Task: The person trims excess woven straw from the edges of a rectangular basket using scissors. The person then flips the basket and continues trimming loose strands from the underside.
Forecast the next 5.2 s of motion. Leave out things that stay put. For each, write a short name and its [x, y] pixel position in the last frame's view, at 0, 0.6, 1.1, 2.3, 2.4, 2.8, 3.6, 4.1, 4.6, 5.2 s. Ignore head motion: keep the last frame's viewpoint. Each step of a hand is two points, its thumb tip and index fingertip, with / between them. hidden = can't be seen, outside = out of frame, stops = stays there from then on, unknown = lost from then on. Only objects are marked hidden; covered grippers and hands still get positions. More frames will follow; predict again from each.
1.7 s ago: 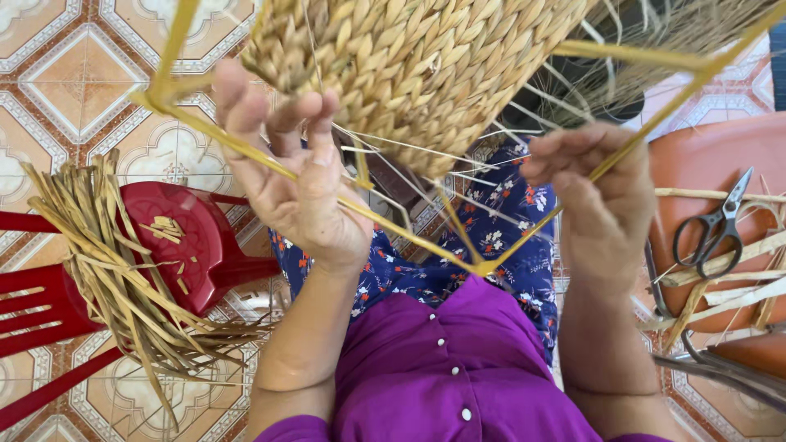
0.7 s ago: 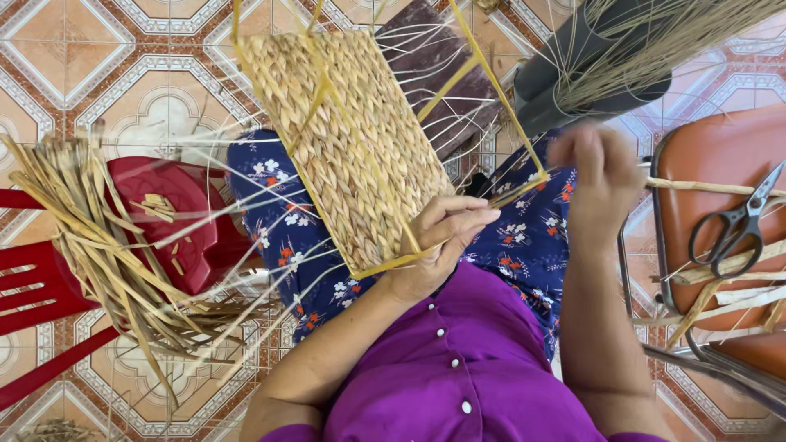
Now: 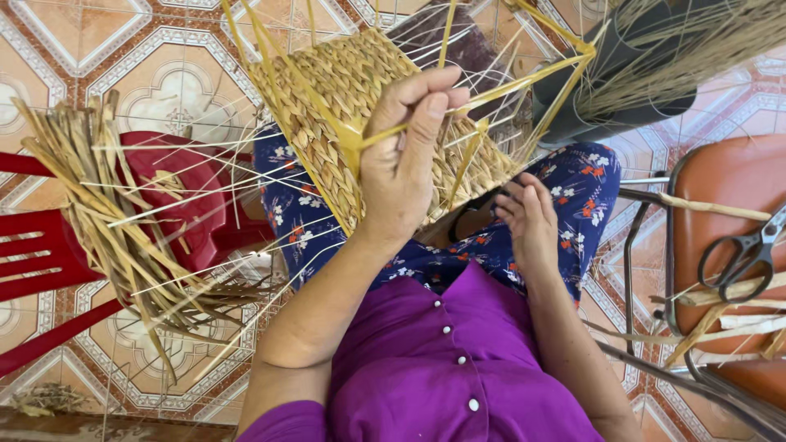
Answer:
yellow wire basket frame with woven straw base: [393, 123] [426, 113] [471, 100] [452, 31] [450, 30] [439, 21] [444, 91] [442, 94] [443, 95] [460, 78]
dark maroon square stool: [448, 59] [448, 59] [448, 59] [448, 59] [448, 59] [416, 110] [424, 150] [414, 126] stops
left hand: [441, 104]/[454, 86] [227, 6]/outside [284, 21]/[310, 38] [280, 49]/[309, 55] [276, 47]/[305, 53] [282, 63]/[307, 70] [289, 94]/[314, 102] [297, 94]/[320, 106] [294, 113]/[319, 116] [278, 120]/[286, 129]
right hand: [530, 192]/[521, 184] [603, 86]/[574, 50] [553, 155]/[547, 136] [616, 101]/[636, 82] [610, 105]/[607, 96] [445, 145]/[454, 143] [456, 195]/[459, 189] [570, 178]/[597, 144] [570, 149]/[574, 133] [652, 198]/[624, 180]

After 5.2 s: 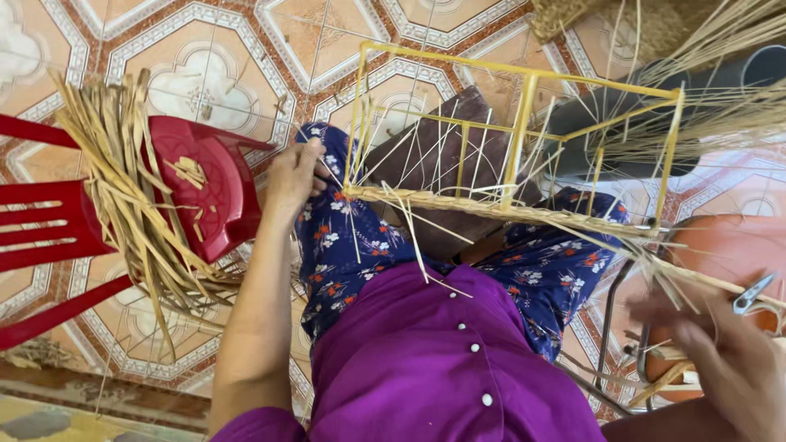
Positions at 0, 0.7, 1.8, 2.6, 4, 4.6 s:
left hand: [314, 143]/[319, 150] [358, 201]/[363, 178] [372, 69]/[369, 74] [363, 201]/[358, 190] [374, 160]/[367, 155] [391, 150]/[383, 162]
right hand: [680, 317]/[652, 286] [393, 217]/[390, 171] [391, 134]/[390, 96] [369, 179]/[372, 177] [380, 62]/[383, 87] [392, 74]/[397, 83]

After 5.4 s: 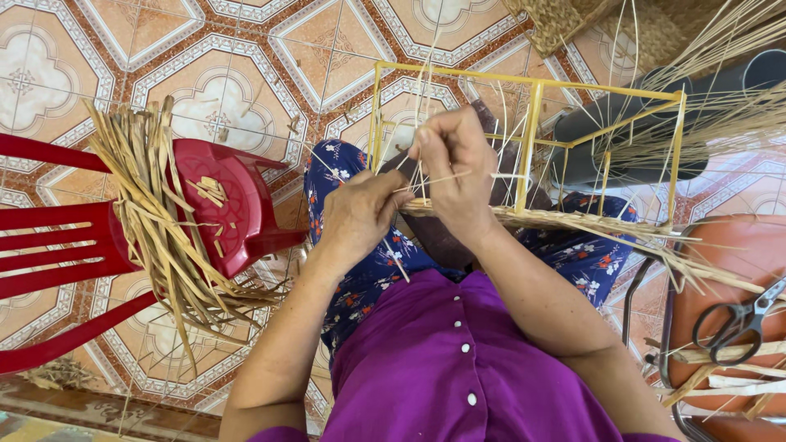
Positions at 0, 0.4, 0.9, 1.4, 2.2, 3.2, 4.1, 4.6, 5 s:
left hand: [410, 194]/[399, 190] [410, 197]/[406, 188] [413, 185]/[405, 182] [409, 160]/[398, 165] [427, 190]/[408, 186] [434, 196]/[426, 182] [426, 162]/[421, 161] [450, 212]/[442, 203] [457, 210]/[454, 201]
right hand: [425, 131]/[428, 135] [425, 166]/[431, 169] [419, 87]/[418, 92] [465, 104]/[458, 114] [427, 105]/[420, 109] [435, 95]/[440, 64] [442, 141]/[439, 150] [449, 111]/[441, 112] [484, 148]/[474, 135]

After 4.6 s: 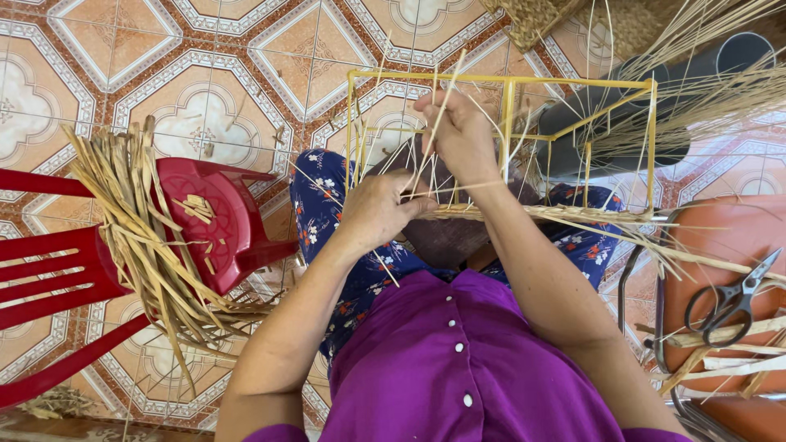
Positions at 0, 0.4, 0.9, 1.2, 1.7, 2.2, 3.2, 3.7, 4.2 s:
left hand: [435, 208]/[426, 199] [440, 205]/[437, 196] [435, 164]/[426, 177] [427, 142]/[426, 157] [449, 175]/[441, 172] [461, 202]/[457, 190] [452, 147]/[449, 157] [465, 190]/[447, 183] [460, 211]/[478, 185]
right hand: [426, 107]/[419, 108] [458, 141]/[448, 129] [477, 168]/[471, 168] [445, 168]/[454, 171] [454, 100]/[449, 105] [494, 137]/[487, 136] [467, 152]/[470, 141] [483, 112]/[478, 115] [505, 157]/[509, 159]

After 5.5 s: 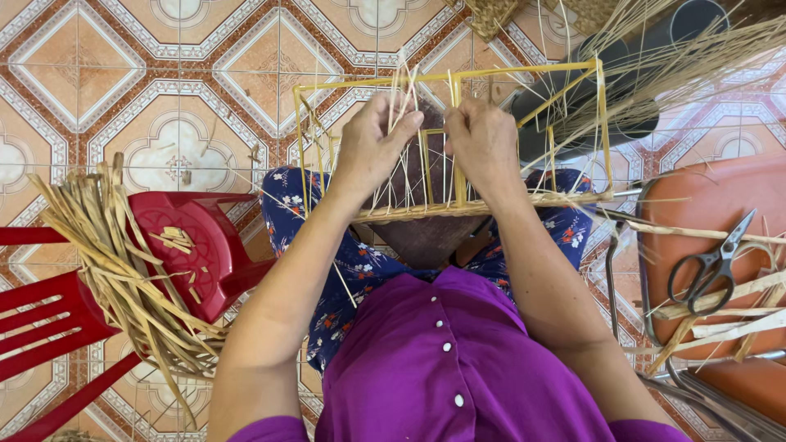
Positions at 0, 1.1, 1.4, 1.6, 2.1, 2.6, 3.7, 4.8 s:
left hand: [421, 112]/[409, 107] [450, 211]/[448, 203] [453, 209]/[446, 190] [456, 207]/[450, 196] [452, 196]/[441, 192] [469, 214]/[480, 199] [482, 178]/[471, 175] [503, 198]/[493, 198]
right hand: [453, 110]/[451, 129] [471, 180]/[460, 185] [472, 117]/[461, 133] [456, 96]/[446, 113] [446, 101]/[451, 82] [505, 207]/[502, 187] [534, 204]/[527, 199] [507, 108]/[508, 100]

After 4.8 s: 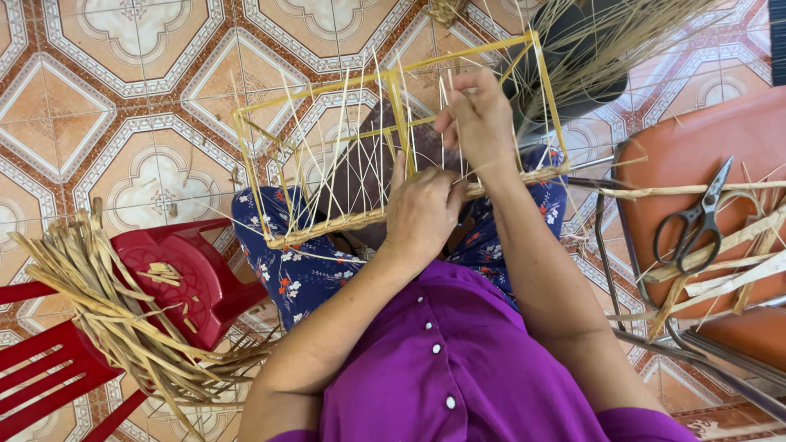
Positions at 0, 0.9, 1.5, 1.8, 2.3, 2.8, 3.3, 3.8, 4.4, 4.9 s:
yellow wire basket frame with woven straw base: [403, 142] [401, 140] [402, 138] [402, 140] [398, 143] [396, 142] stops
left hand: [464, 185]/[454, 186] [461, 181]/[435, 120] [460, 164]/[436, 116] [457, 169]/[448, 148] [478, 181]/[472, 177] [483, 174]/[477, 161] [473, 169]/[461, 137] [470, 152]/[469, 152] [482, 166]/[462, 162] [490, 179]/[490, 166]
right hand: [453, 93]/[453, 85] [437, 69]/[437, 45] [544, 171]/[530, 159] [465, 115]/[463, 109] [487, 95]/[484, 94] [489, 60]/[484, 65] [454, 51]/[452, 25] [526, 256]/[513, 225] [477, 97]/[471, 103] [505, 94]/[489, 91]

